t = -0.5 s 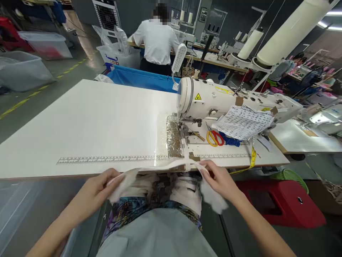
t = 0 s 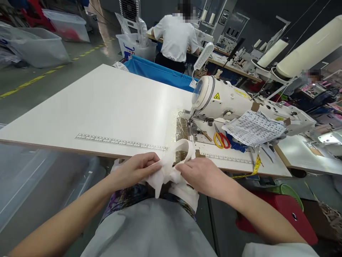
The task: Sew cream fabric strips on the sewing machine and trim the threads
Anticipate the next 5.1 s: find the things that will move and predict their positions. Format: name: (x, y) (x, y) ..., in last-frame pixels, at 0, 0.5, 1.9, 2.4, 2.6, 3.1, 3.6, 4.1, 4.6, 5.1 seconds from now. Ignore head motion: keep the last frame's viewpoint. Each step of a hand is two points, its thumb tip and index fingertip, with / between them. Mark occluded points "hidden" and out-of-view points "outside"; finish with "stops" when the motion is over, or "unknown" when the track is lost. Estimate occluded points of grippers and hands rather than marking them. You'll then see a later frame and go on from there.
cream fabric strip: (170, 163) (159, 178) (166, 183) (166, 179) (166, 179) (169, 177) (167, 186) (166, 187) (177, 185) (173, 176)
left hand: (164, 165)/(159, 171) (169, 165)/(159, 174) (172, 171)/(166, 177) (161, 171)/(156, 178) (157, 170)/(152, 176) (153, 172)/(148, 174) (134, 168)/(128, 173) (132, 170)/(136, 161) (139, 168)/(139, 169) (142, 144)/(142, 151)
right hand: (188, 171)/(181, 174) (168, 168)/(173, 171) (168, 169)/(177, 172) (177, 168)/(185, 173) (182, 166)/(189, 172) (188, 164)/(197, 170) (198, 186)/(206, 194) (202, 189)/(209, 198) (208, 185)/(213, 192) (194, 180)/(197, 187)

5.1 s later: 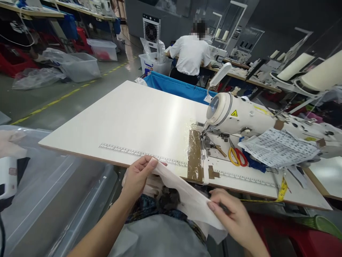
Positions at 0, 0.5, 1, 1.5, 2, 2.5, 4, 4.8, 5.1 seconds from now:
cream fabric strip: (187, 196) (192, 186) (193, 195) (188, 188) (185, 191) (179, 193) (181, 199) (181, 201) (181, 203)
red and yellow scissors: (236, 156) (236, 156) (236, 156) (236, 153) (221, 198) (212, 198) (205, 202) (201, 200) (200, 200)
left hand: (158, 159)/(157, 165) (195, 181)/(195, 174) (198, 184)/(195, 188) (195, 178)/(189, 182) (191, 182)/(190, 186) (186, 185)/(183, 190) (189, 193)/(182, 199) (188, 196)/(180, 201) (188, 197)/(179, 204)
right hand: (210, 203)/(212, 211) (211, 186)/(207, 180) (203, 183)/(204, 190) (237, 155)/(237, 154) (218, 208)/(228, 198) (210, 204)/(216, 196) (204, 206)/(211, 201) (199, 203)/(208, 200) (201, 201)/(209, 200)

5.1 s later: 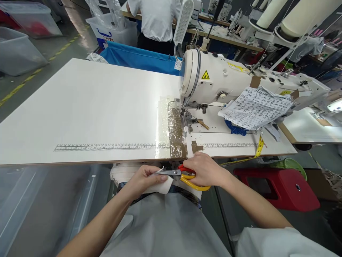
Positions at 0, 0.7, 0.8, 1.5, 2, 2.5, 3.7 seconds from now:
cream fabric strip: (162, 184) (158, 178) (157, 176) (132, 207) (120, 206) (133, 174) hidden
red and yellow scissors: (184, 175) (221, 133) (220, 126) stops
left hand: (168, 177)/(161, 185) (164, 171)/(162, 175) (160, 171)/(158, 173) (134, 192)/(134, 183) (107, 201)/(112, 183) (112, 175)/(112, 168) (189, 179)/(187, 185)
right hand: (185, 176)/(192, 174) (221, 133)/(224, 136) (221, 132)/(220, 134) (145, 196)/(141, 190) (148, 197)/(143, 196) (173, 182)/(170, 175) (197, 181)/(193, 182)

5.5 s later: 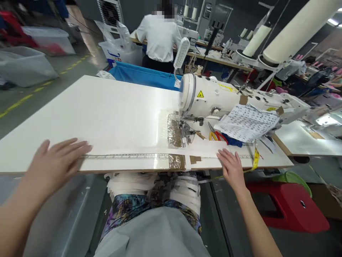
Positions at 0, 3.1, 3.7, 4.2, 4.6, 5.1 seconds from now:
cream fabric strip: (152, 149) (161, 159) (158, 176) (159, 185) (157, 188) (161, 186)
right hand: (225, 161)/(217, 154) (200, 169)/(199, 159) (185, 180)/(176, 176) (172, 181)/(181, 187) (164, 172)/(169, 174) (166, 172)/(171, 172)

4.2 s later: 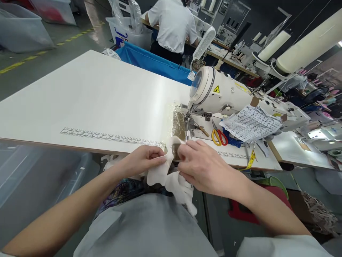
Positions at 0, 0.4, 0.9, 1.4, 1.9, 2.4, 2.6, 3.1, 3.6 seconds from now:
cream fabric strip: (167, 170) (164, 172) (168, 171) (173, 171) (172, 160) (169, 159) (167, 164) (170, 176) (168, 176)
left hand: (169, 159)/(162, 166) (173, 159)/(163, 166) (173, 159)/(167, 167) (178, 158)/(168, 164) (170, 152)/(163, 155) (168, 150)/(160, 154) (173, 157)/(162, 161) (173, 167)/(164, 172) (159, 168)/(153, 175)
right hand: (181, 167)/(188, 174) (172, 159)/(175, 161) (173, 159)/(178, 160) (176, 158)/(182, 158) (192, 148)/(196, 150) (192, 147)/(194, 146) (187, 153)/(186, 152) (172, 167)/(185, 168) (181, 170)/(191, 173)

